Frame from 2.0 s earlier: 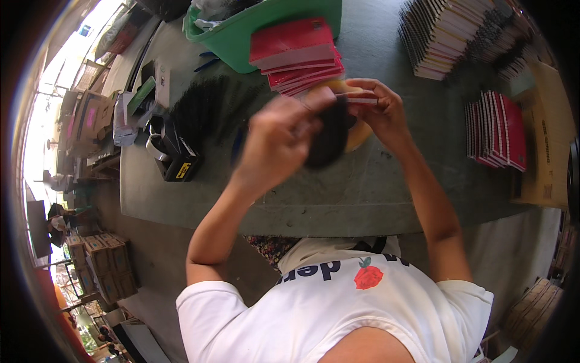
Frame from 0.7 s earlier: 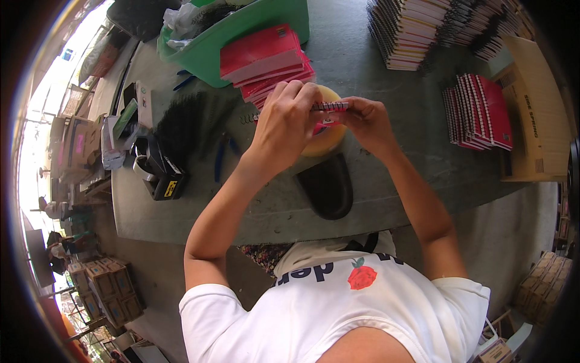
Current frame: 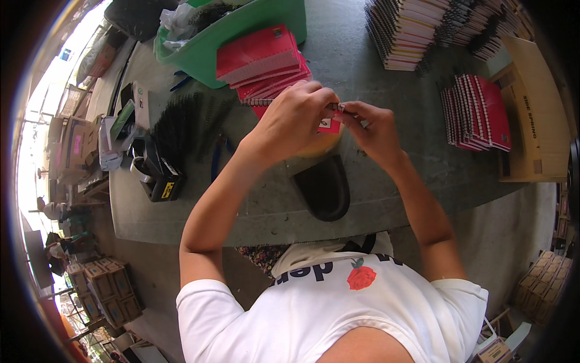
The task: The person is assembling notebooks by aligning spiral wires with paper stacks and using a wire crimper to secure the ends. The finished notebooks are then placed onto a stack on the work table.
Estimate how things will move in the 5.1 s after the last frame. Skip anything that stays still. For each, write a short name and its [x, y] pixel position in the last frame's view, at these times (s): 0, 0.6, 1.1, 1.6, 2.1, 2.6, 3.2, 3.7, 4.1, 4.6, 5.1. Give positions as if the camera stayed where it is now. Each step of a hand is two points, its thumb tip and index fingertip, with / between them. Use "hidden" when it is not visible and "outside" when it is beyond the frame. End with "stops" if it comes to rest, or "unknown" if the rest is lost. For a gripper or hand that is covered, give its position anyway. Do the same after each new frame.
black rubber pad: [324, 189] [324, 189] [324, 189] [324, 189] [324, 189] [324, 189] [324, 189] [324, 189] [324, 189] [331, 201] [290, 157]
red notebook: [322, 123] [330, 124] [322, 88] [492, 112] [497, 109] stops
red notebook: [255, 49] [255, 49] [255, 49] [255, 49] [255, 49] [242, 52] [291, 110] [292, 114] [311, 109] [297, 113] [304, 114]
black spiral wire: [263, 102] [275, 102] [324, 80] [483, 107] stops
black spiral wire: hidden hidden hidden hidden hidden hidden [251, 121] [257, 115] [254, 116] [251, 116] [264, 110]
left hand: [326, 113]/[332, 99] [333, 119]/[342, 107] [322, 122]/[318, 103] [342, 140]/[346, 121] [217, 121]/[208, 120] [186, 108]/[183, 104] [258, 120]/[257, 114] [261, 116]/[256, 107] [253, 122]/[249, 117] [316, 192]/[306, 174] [280, 152]/[287, 125]
right hand: [339, 117]/[338, 106] [341, 120]/[339, 108] [367, 109]/[368, 95] [504, 110]/[504, 107] [372, 49]/[363, 35] [258, 52]/[247, 46] [294, 103]/[289, 95] [285, 118]/[286, 108] [274, 112]/[268, 102] [312, 104]/[309, 95] [326, 116]/[316, 102]

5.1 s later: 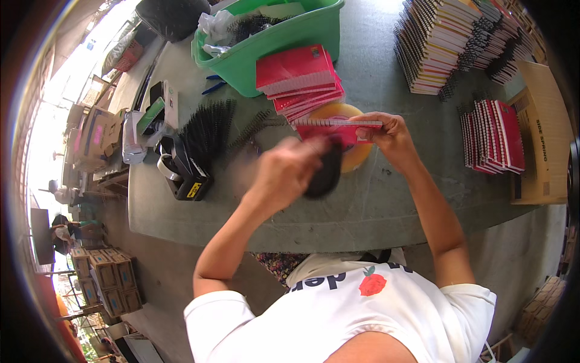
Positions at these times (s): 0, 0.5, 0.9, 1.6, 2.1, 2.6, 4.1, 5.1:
black rubber pad: [324, 170] [328, 152] [312, 110] [351, 211] stops
red notebook: [337, 131] [347, 130] [350, 135] [337, 132] [350, 135] [350, 138] [349, 138] [369, 147]
black spiral wire: [304, 123] [324, 118] [348, 128] [322, 123] [358, 130] [358, 131] [350, 127] [299, 130]
left hand: [315, 163]/[324, 139] [310, 138]/[319, 113] [314, 119]/[318, 89] [354, 177]/[357, 162] [347, 133]/[351, 121] [351, 128]/[354, 122] [343, 131]/[342, 113] [378, 140]/[382, 129]
right hand: [358, 134]/[350, 120] [357, 132]/[353, 120] [355, 140]/[350, 126] [358, 137]/[353, 123] [366, 138]/[359, 125] [367, 138]/[360, 124] [367, 132]/[361, 125] [375, 141]/[375, 135]

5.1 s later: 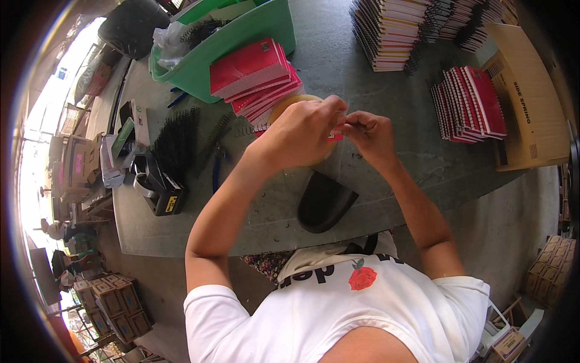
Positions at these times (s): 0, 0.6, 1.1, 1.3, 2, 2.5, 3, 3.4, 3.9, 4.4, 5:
red notebook: [332, 134] [280, 121] [348, 126] [392, 108] [489, 102] stops
red notebook: [245, 64] [245, 64] [245, 64] [245, 64] [245, 64] [235, 70] [284, 123] [290, 122] [287, 124] [288, 126] [321, 116]
black spiral wire: [256, 130] [271, 109] [345, 118] [389, 99] [477, 101] stops
black spiral wire: hidden hidden hidden hidden hidden hidden [246, 136] [247, 170] [251, 125] [251, 132] [255, 129]
left hand: [338, 126]/[341, 114] [337, 128]/[341, 116] [311, 126]/[317, 112] [359, 114]/[374, 92] [203, 134]/[197, 132] [188, 121]/[185, 120] [257, 132]/[252, 126] [252, 123]/[264, 142] [257, 123]/[255, 121] [264, 129]/[259, 124] [279, 158]/[273, 150]
right hand: [337, 127]/[337, 120] [339, 126]/[339, 121] [358, 113]/[364, 91] [414, 124]/[403, 85] [400, 65]/[396, 44] [251, 77]/[236, 72] [287, 114]/[279, 105] [292, 117]/[287, 109] [292, 122]/[277, 116] [278, 128]/[273, 120] [270, 131]/[266, 118]

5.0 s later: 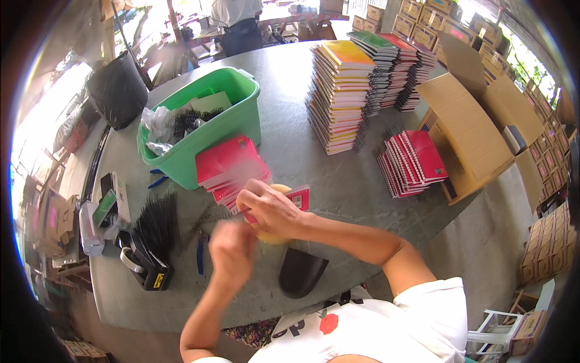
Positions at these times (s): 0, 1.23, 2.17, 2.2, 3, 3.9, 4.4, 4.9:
black rubber pad: [301, 272] [236, 201] [303, 264] stops
red notebook: [288, 201] [277, 209] [271, 214] [279, 212] [257, 211] [364, 149] [421, 152] [422, 153]
black spiral wire: [236, 216] [265, 208] [265, 209] [269, 208] [254, 209] [343, 161] [411, 153] [411, 155]
left hand: [257, 239]/[251, 233] [224, 201]/[214, 181] [288, 241]/[286, 221] [284, 232]/[283, 213] [305, 209]/[306, 199] [313, 210]/[314, 188] [301, 224]/[303, 213] [395, 142]/[374, 147]
right hand: [247, 217]/[244, 206] [287, 212]/[280, 199] [284, 211]/[277, 198] [286, 212]/[277, 199] [299, 211]/[297, 204] [384, 147]/[380, 134] [436, 147]/[436, 142] [444, 137]/[425, 140]

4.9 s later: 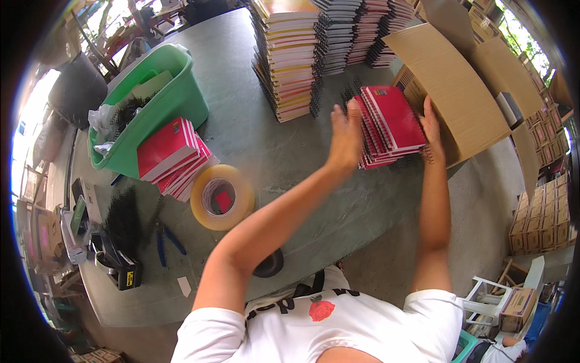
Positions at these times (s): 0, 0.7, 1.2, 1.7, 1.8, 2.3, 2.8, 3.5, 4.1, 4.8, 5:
black rubber pad: [269, 263] [269, 263] [269, 263] [269, 263] [269, 263] [269, 263] [269, 263] [269, 263] [269, 263] [231, 258] [173, 218]
red notebook: [163, 146] [169, 143] [183, 181] [212, 191] [210, 189] [207, 193] [205, 197] [205, 200] [203, 200] [216, 181] [214, 182]
black spiral wire: hidden hidden hidden [154, 204] [155, 207] [151, 213] [176, 212] [172, 205] [165, 215] [168, 192] [172, 191]
left hand: [357, 105]/[336, 110] [170, 159]/[159, 145] [146, 184]/[144, 173] [159, 212]/[153, 207] [158, 216]/[152, 212] [148, 212]/[144, 204] [182, 208]/[181, 203] [172, 204]/[172, 202] [233, 242]/[218, 231] [222, 246]/[214, 230] [175, 231]/[170, 207]
right hand: [425, 98]/[401, 101] [438, 163]/[439, 141] [202, 172]/[189, 168] [222, 178]/[215, 174] [222, 178]/[215, 174] [194, 193]/[189, 186] [195, 197]/[194, 192] [194, 201]/[187, 193] [187, 200]/[183, 187] [222, 182]/[216, 169] [223, 183]/[217, 170]

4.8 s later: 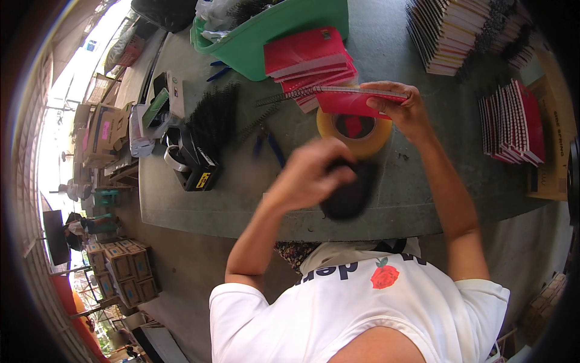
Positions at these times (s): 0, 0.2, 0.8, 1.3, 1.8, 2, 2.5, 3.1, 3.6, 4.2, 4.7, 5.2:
black rubber pad: [349, 189] [301, 122] [303, 111] [321, 143] [340, 158] [304, 158] [304, 158] [304, 158] [302, 156] [326, 184] [352, 142] [375, 146]
red notebook: [358, 101] [354, 101] [361, 109] [363, 116] [350, 116] [343, 116] [338, 115] [342, 115] [344, 113] [354, 113] [361, 107] [374, 111]
black spiral wire: [295, 94] [312, 91] [317, 98] [321, 104] [310, 106] [318, 109] [311, 109] [305, 103] [321, 100] [307, 98] [330, 95] [378, 108]
left hand: [343, 172]/[342, 152] [297, 138]/[303, 108] [273, 114]/[272, 73] [301, 138]/[312, 110] [331, 150]/[332, 126] [316, 117]/[313, 98] [316, 113]/[303, 110] [312, 156]/[323, 139] [285, 171]/[304, 134] [313, 144]/[325, 122] [333, 120]/[341, 99] [349, 105]/[361, 88]
right hand: [367, 104]/[361, 88] [366, 105]/[361, 90] [368, 114]/[365, 99] [371, 114]/[364, 100] [372, 115]/[364, 105] [356, 116]/[345, 99] [339, 118]/[340, 108] [335, 112]/[337, 100] [339, 102]/[340, 95] [376, 115]/[373, 103] [369, 122]/[362, 102] [371, 126]/[360, 108]

